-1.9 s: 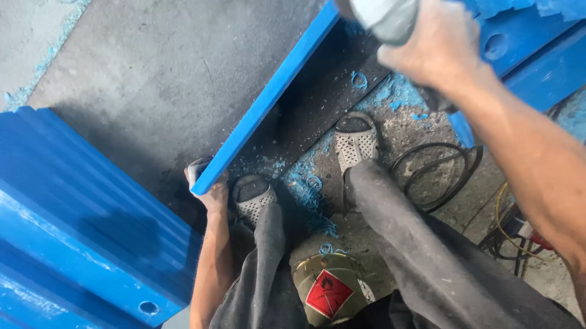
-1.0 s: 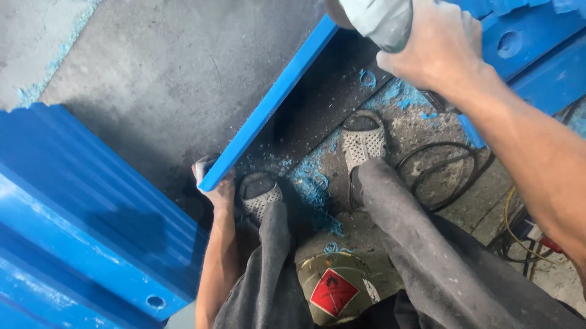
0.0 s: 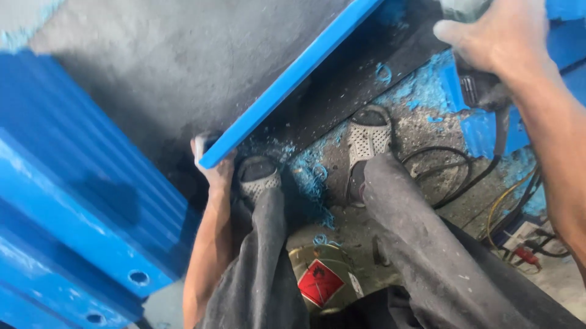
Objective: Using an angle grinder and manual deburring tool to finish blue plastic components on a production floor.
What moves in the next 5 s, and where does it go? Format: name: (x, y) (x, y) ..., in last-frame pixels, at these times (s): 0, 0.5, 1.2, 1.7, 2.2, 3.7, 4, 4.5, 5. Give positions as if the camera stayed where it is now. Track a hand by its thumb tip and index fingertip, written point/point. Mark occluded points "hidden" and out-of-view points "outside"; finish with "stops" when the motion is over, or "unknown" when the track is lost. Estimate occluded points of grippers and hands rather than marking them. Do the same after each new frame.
grey angle grinder: (472, 41) (304, 132) (372, 87) (475, 5) outside outside outside outside outside
blue plastic bar: (298, 75) (314, 74) (316, 74) (285, 67) (317, 134) (377, 145) (366, 100) outside (254, 7)
left hand: (232, 142)/(219, 139) (223, 143)/(211, 140) (237, 141)/(215, 137) (213, 153)/(195, 146) (276, 156)/(256, 137) (365, 167)/(359, 142) (358, 141)/(325, 112) (275, 0)/outside (258, 0)/outside
right hand: (440, 37)/(474, 11) (313, 159)/(325, 116) (365, 130)/(398, 90) (439, 29)/outside outside (566, 209)/outside outside outside (567, 134)/outside

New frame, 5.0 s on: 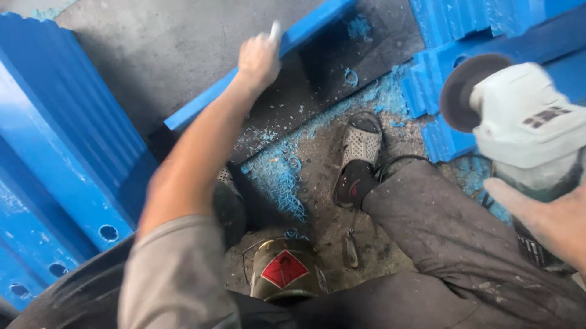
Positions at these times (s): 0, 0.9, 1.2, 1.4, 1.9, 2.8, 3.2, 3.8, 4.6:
grey angle grinder: (526, 146) (369, 90) (264, 128) (231, 148) (444, 66) outside outside (520, 314) (444, 278)
blue plastic bar: (266, 59) (304, 75) (304, 82) (296, 88) (304, 85) (265, 150) (301, 260) (329, 229) (298, 233)
left hand: (270, 55)/(274, 26) (219, 138)/(200, 125) (226, 134)/(211, 118) (223, 135)/(210, 122) (206, 135)/(200, 127) (242, 167)/(205, 132) (298, 244)/(282, 247) (336, 244)/(313, 219) (341, 238)/(323, 220)
right hand: (491, 187)/(527, 144) (364, 125)/(390, 86) (276, 160)/(273, 116) (254, 175)/(245, 130) (425, 97)/(471, 61) (566, 121)/outside outside outside/(570, 307) outside/(521, 283)

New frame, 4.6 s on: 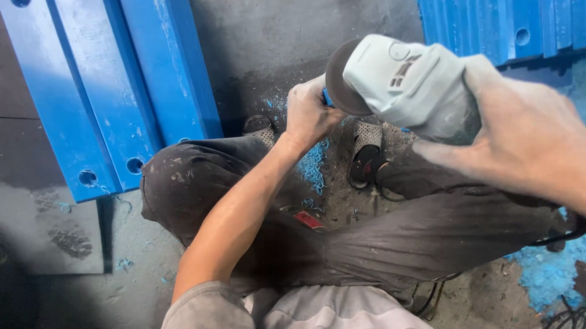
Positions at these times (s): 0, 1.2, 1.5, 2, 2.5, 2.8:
grey angle grinder: (426, 93) (415, 90) (503, 65) (433, 96) (453, 80) (496, 77)
blue plastic bar: (328, 95) (358, 83) (367, 79) (337, 95) (346, 93) (362, 83)
right hand: (429, 148)/(472, 86) (424, 143)/(470, 76) (484, 103)/(521, 47) (439, 151)/(484, 88) (447, 141)/(501, 81) (470, 118)/(512, 39)

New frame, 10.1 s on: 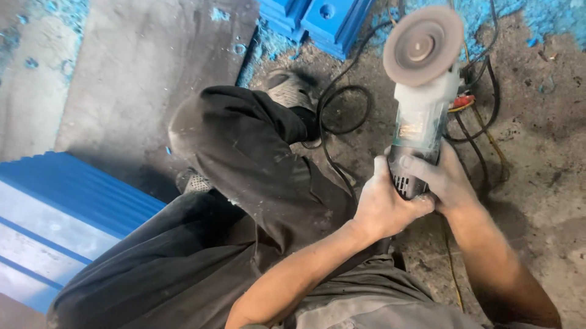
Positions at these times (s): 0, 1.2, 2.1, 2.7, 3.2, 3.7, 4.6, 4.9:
grey angle grinder: (421, 105) (398, 142) (405, 124) (414, 143) stops
manual deburring tool: hidden (356, 157) (356, 157) hidden hidden hidden outside outside
left hand: (432, 200)/(394, 162) (281, 300)/(299, 290) (231, 328)/(232, 299) outside/(226, 319) unknown
right hand: (409, 161)/(403, 139) (394, 161)/(396, 146) (393, 151)/(407, 137) (345, 123)/(340, 112) unknown

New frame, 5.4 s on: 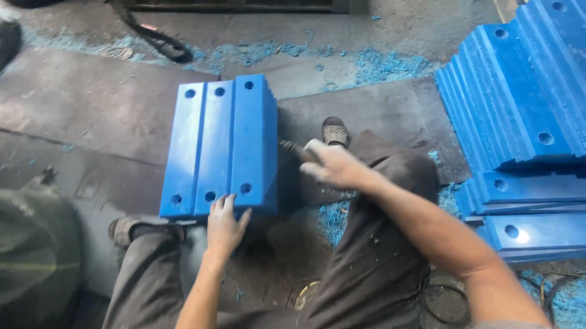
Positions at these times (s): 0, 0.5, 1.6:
manual deburring tool: (302, 153) (260, 173) (286, 173)
right hand: (303, 168)/(309, 155) (267, 186)/(270, 171) (294, 187)/(298, 175)

